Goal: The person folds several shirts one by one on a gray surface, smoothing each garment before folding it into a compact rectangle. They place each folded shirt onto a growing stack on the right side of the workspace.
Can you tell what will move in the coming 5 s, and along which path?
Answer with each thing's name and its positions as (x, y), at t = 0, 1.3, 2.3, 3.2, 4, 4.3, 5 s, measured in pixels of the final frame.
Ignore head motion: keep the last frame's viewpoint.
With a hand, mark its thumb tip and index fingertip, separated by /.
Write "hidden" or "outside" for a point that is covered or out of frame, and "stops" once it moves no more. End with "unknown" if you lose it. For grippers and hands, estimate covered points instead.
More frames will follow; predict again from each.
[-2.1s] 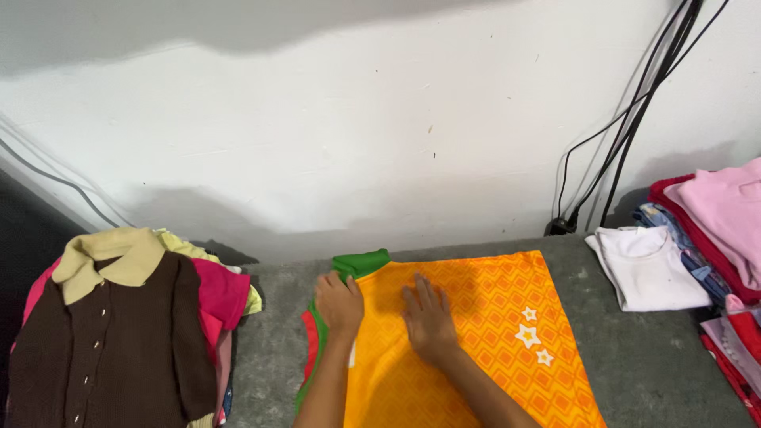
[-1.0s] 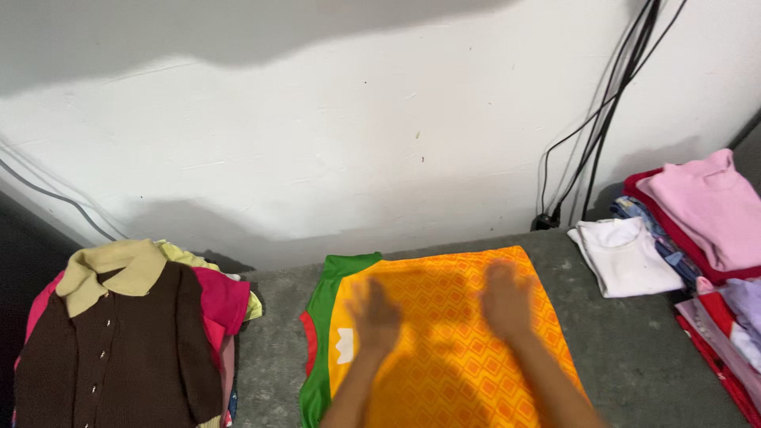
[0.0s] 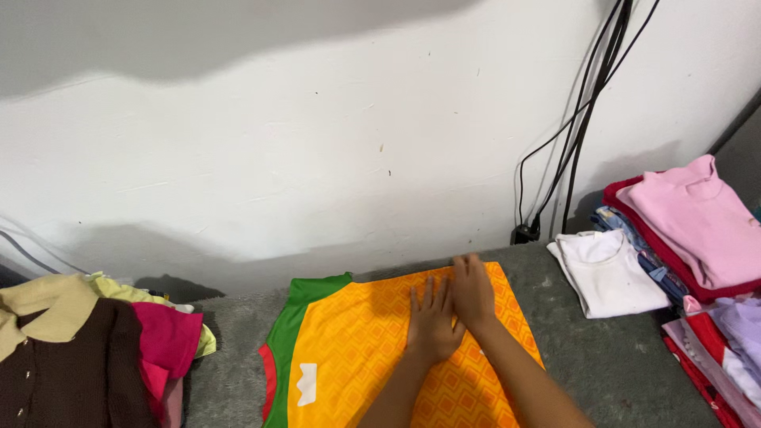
orange T-shirt with green sleeves: (404, 363) (398, 387) (409, 398) (401, 396) stops
left hand: (466, 318)/(450, 283) outside outside (377, 368)/(359, 340) (340, 329)/(318, 309) (371, 367)/(355, 338) outside/(318, 393)
right hand: (456, 276)/(458, 262) outside (441, 414)/(470, 379) (404, 388)/(413, 349) (456, 310)/(469, 281) (403, 377)/(413, 340) (474, 405)/(479, 363)

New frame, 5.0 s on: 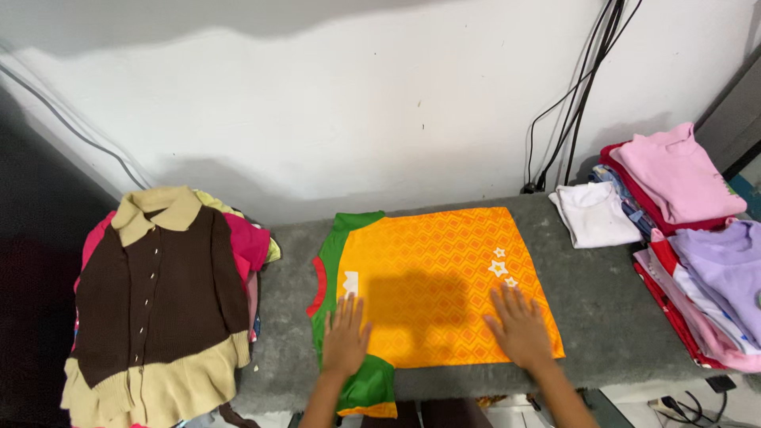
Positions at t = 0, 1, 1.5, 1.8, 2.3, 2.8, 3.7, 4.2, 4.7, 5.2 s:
orange T-shirt with green sleeves: (430, 290) (426, 292) (430, 273) (428, 271) (425, 287) (429, 292) (439, 293) (442, 290) (441, 294) (433, 295)
left hand: (371, 325)/(361, 300) (324, 363)/(330, 360) (325, 290)/(331, 292) (333, 291)/(323, 289) (320, 335)/(315, 317) (330, 334)/(317, 312) (345, 328)/(351, 315) (341, 296)/(340, 281) (358, 341)/(333, 318) (371, 329)/(353, 303)
right hand: (485, 321)/(493, 290) (548, 345)/(541, 332) (534, 282)/(531, 280) (529, 288)/(543, 266) (542, 315)/(541, 296) (550, 329)/(559, 315) (423, 324)/(423, 295) (401, 313)/(402, 290) (372, 317)/(372, 288) (383, 339)/(381, 307)

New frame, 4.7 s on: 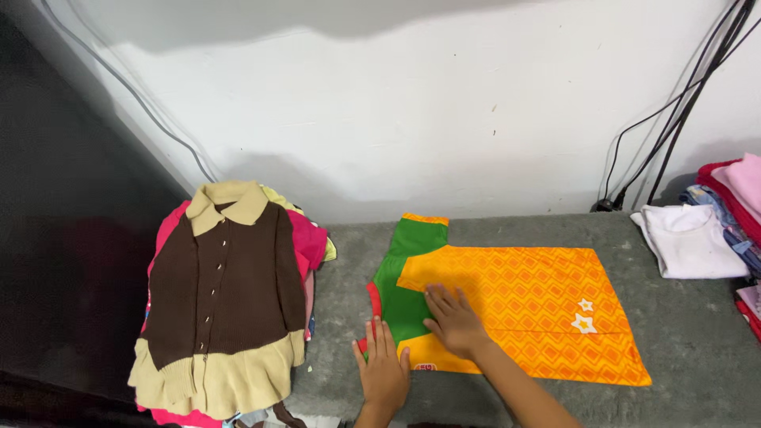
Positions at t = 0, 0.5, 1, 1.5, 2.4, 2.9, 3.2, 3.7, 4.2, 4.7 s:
orange T-shirt with green sleeves: (499, 311) (489, 312) (472, 311) (472, 314) (475, 316) (479, 315) (479, 315) (483, 321) (483, 326) (484, 335)
left hand: (406, 351)/(381, 325) (420, 340)/(403, 311) (426, 336)/(406, 311) (429, 337)/(405, 312) (406, 309)/(396, 285) (423, 341)/(406, 313) (422, 340)/(403, 313) (397, 258)/(384, 250) (398, 257)/(395, 254) (388, 333)/(376, 319)
right hand: (423, 328)/(423, 298) (435, 353)/(433, 319) (585, 339)/(591, 311) (515, 353)/(521, 320) (598, 337)/(597, 332) (479, 380)/(482, 342) (579, 357)/(588, 322) (567, 267)/(564, 248) (565, 283)/(570, 274) (610, 338)/(601, 327)

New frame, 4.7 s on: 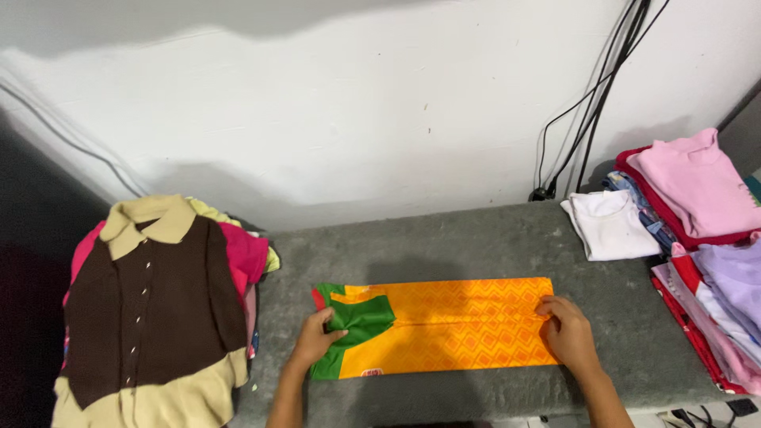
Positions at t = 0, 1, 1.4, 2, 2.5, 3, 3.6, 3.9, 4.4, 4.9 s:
orange T-shirt with green sleeves: (438, 326) (446, 318) (454, 317) (448, 322) (448, 321) (449, 320) (448, 321) (449, 324) (450, 321) (437, 325)
left hand: (347, 332)/(334, 320) (344, 307)/(343, 291) (345, 290)/(342, 273) (345, 306)/(341, 285) (345, 312)/(338, 283) (339, 302)/(336, 285) (342, 299)/(342, 286) (342, 304)/(342, 284) (382, 304)/(371, 279) (407, 311)/(403, 284)
right hand: (551, 317)/(542, 307) (399, 331)/(397, 317) (412, 325)/(411, 310) (535, 288)/(553, 286) (536, 274)/(554, 262) (537, 291)/(558, 266) (339, 371)/(344, 358) (349, 364)/(348, 362) (397, 310)/(407, 284) (435, 315)/(446, 288)

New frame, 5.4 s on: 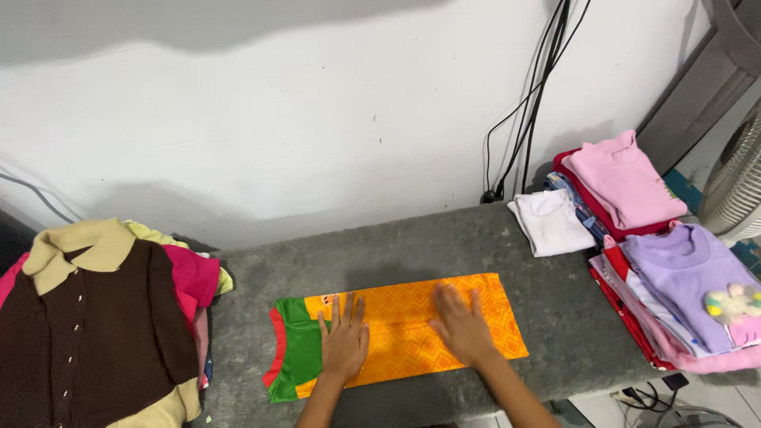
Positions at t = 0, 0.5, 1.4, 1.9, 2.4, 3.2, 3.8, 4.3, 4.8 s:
orange T-shirt with green sleeves: (395, 333) (397, 332) (371, 333) (346, 339) (339, 336) (339, 329) (344, 336) (347, 337) (329, 284)
left hand: (365, 326)/(359, 299) (374, 327)/(365, 300) (327, 302)/(331, 287) (321, 320)/(316, 294) (320, 342)/(312, 294) (337, 317)/(325, 291) (342, 335)/(327, 309) (305, 303)/(306, 290) (280, 267)/(276, 260)
right hand: (435, 319)/(440, 290) (479, 294)/(508, 288) (445, 266)/(441, 256) (317, 369)/(314, 332) (386, 337)/(391, 307) (338, 312)/(347, 286) (353, 334)/(368, 303) (388, 292)/(392, 272) (395, 245)/(391, 242)

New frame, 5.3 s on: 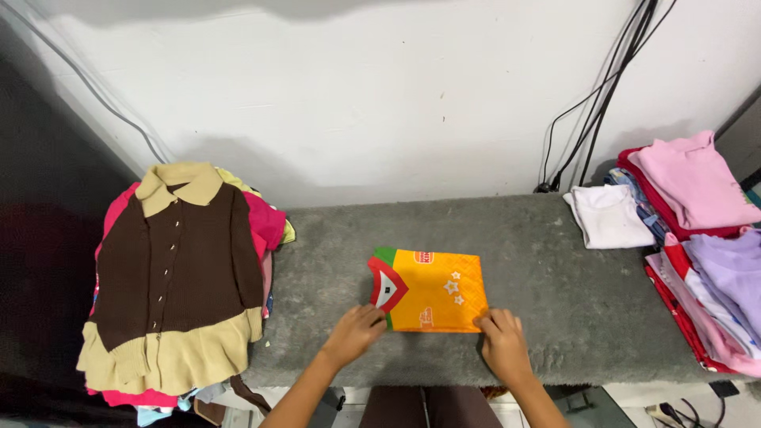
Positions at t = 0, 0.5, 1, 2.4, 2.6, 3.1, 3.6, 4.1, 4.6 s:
orange T-shirt with green sleeves: (428, 292) (430, 310) (430, 314) (430, 321) (431, 327) (501, 307) (579, 278) (691, 254) (679, 212)
left hand: (379, 329)/(382, 324) (392, 319)/(397, 311) (412, 296)/(397, 272) (427, 334)/(447, 314) (399, 314)/(423, 294) (453, 294)/(482, 287) (565, 240)/(604, 251) (689, 195)/(740, 219) (627, 173)/(640, 185)
right hand: (487, 330)/(477, 322) (467, 330)/(466, 314) (444, 297)/(454, 271) (471, 312)/(471, 283) (476, 338)/(481, 305) (535, 355)/(570, 313) (661, 362)/(627, 336) (760, 319)/(758, 305) (723, 247)/(721, 244)

